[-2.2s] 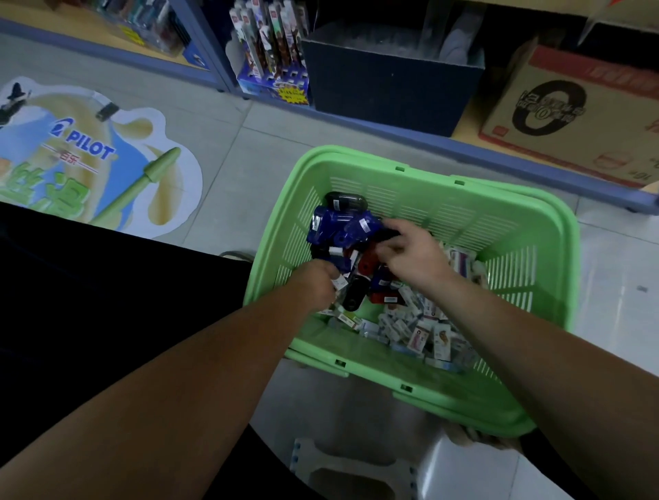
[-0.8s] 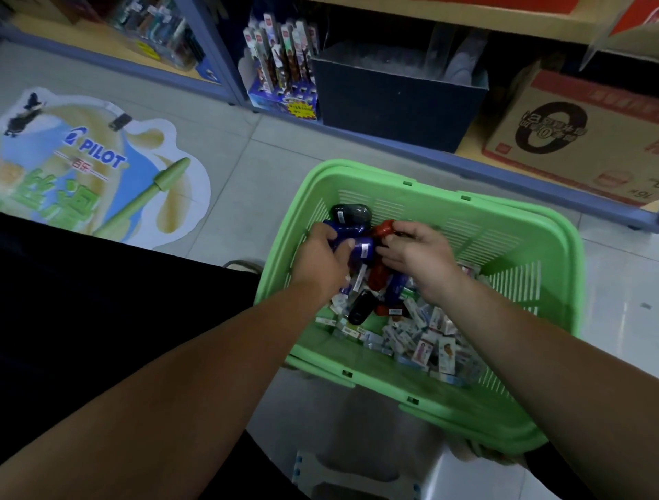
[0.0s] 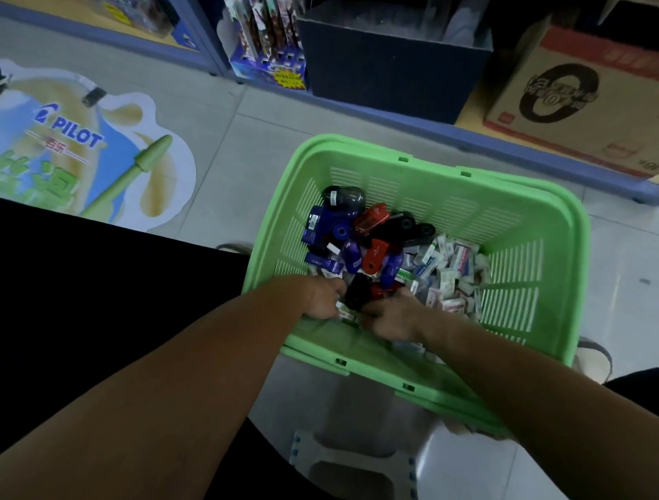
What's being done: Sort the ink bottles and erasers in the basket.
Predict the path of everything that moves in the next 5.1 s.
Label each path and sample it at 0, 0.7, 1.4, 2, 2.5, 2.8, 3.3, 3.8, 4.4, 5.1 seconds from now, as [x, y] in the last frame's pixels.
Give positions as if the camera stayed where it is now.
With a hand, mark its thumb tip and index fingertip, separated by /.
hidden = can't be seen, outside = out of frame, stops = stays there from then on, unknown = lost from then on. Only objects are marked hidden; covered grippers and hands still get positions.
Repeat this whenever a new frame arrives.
black ink bottle: [357, 292] [357, 292] [357, 292] [367, 302] [374, 310] [378, 314] [371, 312] [369, 315] [364, 313] [363, 208]
left hand: [335, 310]/[343, 292] [350, 309]/[347, 305] [373, 336]/[370, 322] [447, 346]/[442, 308] [415, 328]/[405, 331] [340, 303]/[336, 296] [325, 299]/[340, 264] [346, 306]/[354, 273] [329, 300]/[352, 281] [343, 312]/[349, 266]
right hand: [362, 319]/[358, 320] [367, 318]/[357, 318] [373, 346]/[368, 326] [456, 290]/[440, 264] [409, 282]/[410, 273] [366, 303]/[359, 280] [364, 322]/[356, 290] [365, 330]/[359, 301] [365, 326]/[356, 298] [356, 221]/[364, 214]

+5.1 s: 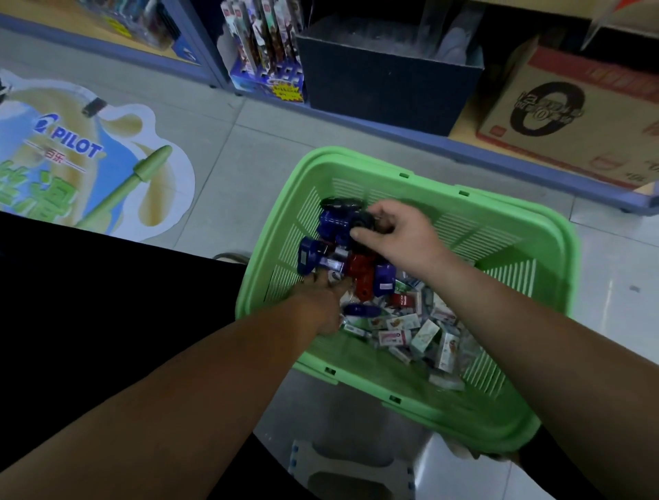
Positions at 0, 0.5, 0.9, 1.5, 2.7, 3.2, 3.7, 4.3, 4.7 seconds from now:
black ink bottle: [360, 221] [319, 225] [319, 225] [319, 225] [319, 225] [319, 225] hidden hidden hidden
red ink bottle: [357, 265] [357, 265] [357, 265] [337, 263] [342, 270] [342, 270] [342, 270] hidden hidden
red ink bottle: [399, 301] [399, 301] [399, 282] [376, 276] [365, 289] [365, 289] [365, 289] hidden hidden
blue ink bottle: [362, 310] [362, 310] [362, 310] [362, 310] [370, 319] [371, 330] [378, 330] [387, 330] hidden
left hand: [341, 320]/[347, 274] [334, 325]/[343, 281] [337, 323]/[344, 278] [353, 321]/[346, 274] [352, 331]/[350, 298] [361, 337]/[355, 319] [359, 344]/[351, 332] [364, 337]/[354, 329] [445, 284]/[432, 284]
right hand: [354, 232]/[361, 224] [404, 299]/[397, 271] [387, 284]/[393, 279] [381, 317]/[388, 294] [367, 346]/[370, 300] [381, 349]/[371, 311] [385, 353]/[377, 321] [436, 339]/[419, 326] [466, 269]/[461, 256]

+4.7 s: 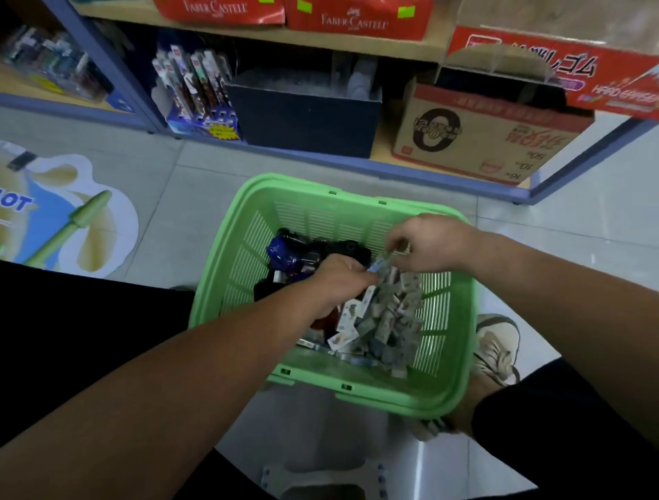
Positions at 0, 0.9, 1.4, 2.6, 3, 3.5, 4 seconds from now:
blue ink bottle: hidden hidden hidden [328, 324] [332, 317] [283, 244] [307, 255]
left hand: [378, 277]/[369, 280] [284, 298]/[292, 286] [284, 290]/[289, 286] [310, 341]/[308, 329] [315, 347]/[311, 336] [294, 341]/[311, 334] [319, 292]/[321, 288]
right hand: [391, 260]/[386, 251] [317, 310]/[318, 275] [320, 324]/[324, 293] [330, 346]/[324, 323] [337, 344]/[326, 322] [296, 251]/[299, 240] [324, 265]/[321, 262]

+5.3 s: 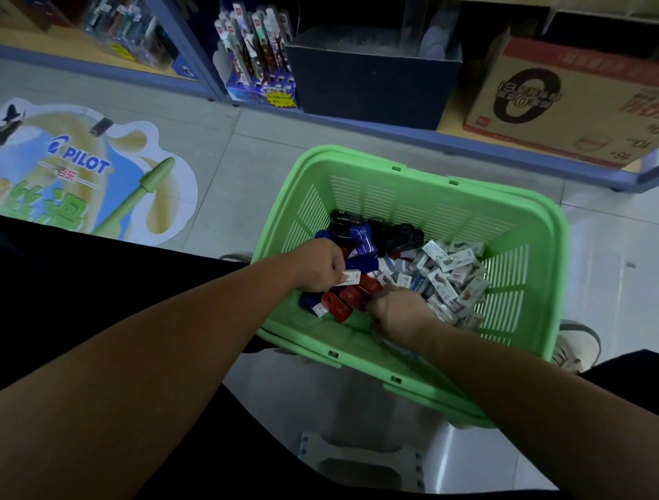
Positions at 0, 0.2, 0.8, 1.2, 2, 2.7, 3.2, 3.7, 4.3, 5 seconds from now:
left hand: [342, 277]/[341, 277] [341, 281]/[343, 279] [335, 316]/[324, 316] [336, 303]/[325, 302] [348, 288]/[335, 283] [344, 307]/[352, 304] [349, 313]/[364, 297] [347, 304]/[348, 301] [369, 304]/[353, 298] [354, 321]/[360, 306]
right hand: [376, 321]/[372, 316] [387, 304]/[376, 293] [380, 322]/[374, 311] [375, 313]/[364, 298] [398, 279]/[401, 266] [398, 301]/[402, 296] [377, 336]/[362, 310] [380, 334]/[375, 312] [388, 296]/[390, 272] [385, 305]/[386, 278]

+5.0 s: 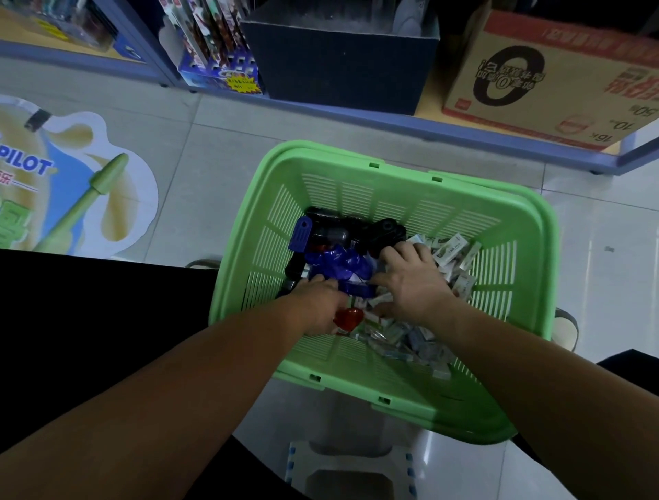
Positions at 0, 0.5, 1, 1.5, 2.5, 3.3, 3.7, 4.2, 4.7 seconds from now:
left hand: [337, 327]/[343, 309] [355, 293]/[356, 302] [334, 273]/[344, 245] [316, 279]/[317, 259] [332, 280]/[348, 247] [355, 299]/[357, 243] [357, 290]/[357, 245] [361, 301]/[352, 249] [352, 299]/[351, 254]
right hand: [369, 309]/[368, 278] [382, 264]/[386, 253] [368, 279]/[368, 270] [349, 284]/[360, 263] [356, 288]/[370, 230] [366, 271]/[372, 241] [367, 288]/[375, 253] [372, 293]/[368, 249] [374, 286]/[367, 247]

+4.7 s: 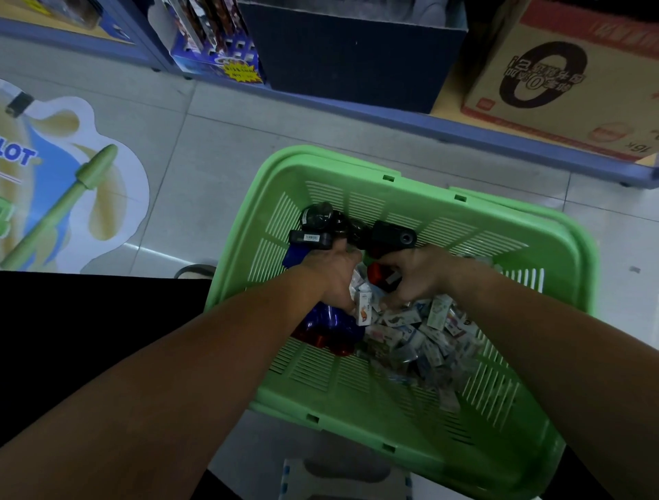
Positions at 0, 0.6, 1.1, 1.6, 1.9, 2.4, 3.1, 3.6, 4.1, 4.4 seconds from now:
white wrapped eraser: hidden hidden hidden hidden hidden hidden hidden [351, 313] [367, 327] [380, 335]
left hand: [355, 316]/[355, 265] [372, 323]/[369, 271] [373, 328]/[365, 297] [366, 327]/[363, 302] [454, 378]/[442, 314] [341, 325]/[348, 297] [318, 297]/[330, 272] [297, 300]/[316, 284] [297, 302]/[315, 278] [314, 306]/[328, 292]
right hand: [379, 306]/[373, 259] [384, 290]/[376, 281] [388, 270]/[368, 260] [419, 270]/[408, 256] [434, 274]/[429, 264] [383, 318]/[383, 305] [352, 334]/[347, 288] [347, 332]/[342, 295] [376, 352]/[355, 322] [387, 365]/[361, 319]

